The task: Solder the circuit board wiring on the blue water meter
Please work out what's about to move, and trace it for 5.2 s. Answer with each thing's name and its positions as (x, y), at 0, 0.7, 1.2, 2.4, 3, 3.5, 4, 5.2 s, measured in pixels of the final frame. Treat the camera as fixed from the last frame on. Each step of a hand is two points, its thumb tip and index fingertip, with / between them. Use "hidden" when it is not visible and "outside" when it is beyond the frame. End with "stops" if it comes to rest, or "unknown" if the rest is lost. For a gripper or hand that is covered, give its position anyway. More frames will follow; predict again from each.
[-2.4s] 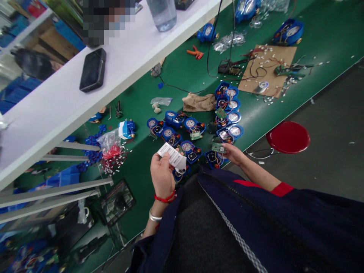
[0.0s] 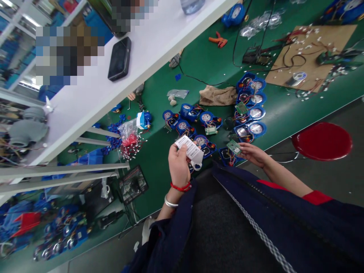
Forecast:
white barcode label strip: (189, 149) (190, 148) (188, 147) (170, 146) (172, 149) stops
left hand: (186, 144)/(185, 141) (186, 144)/(185, 141) (186, 144)/(184, 139) (168, 145)/(160, 136) (169, 146)/(164, 138) (170, 146)/(165, 139) (170, 146)/(166, 140) (166, 148)/(164, 141)

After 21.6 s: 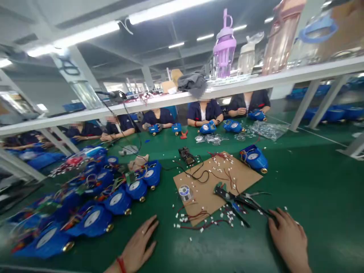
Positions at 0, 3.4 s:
left hand: (151, 240)/(158, 222) (175, 200)/(172, 188)
right hand: (270, 218)/(270, 210) (273, 202)/(274, 203)

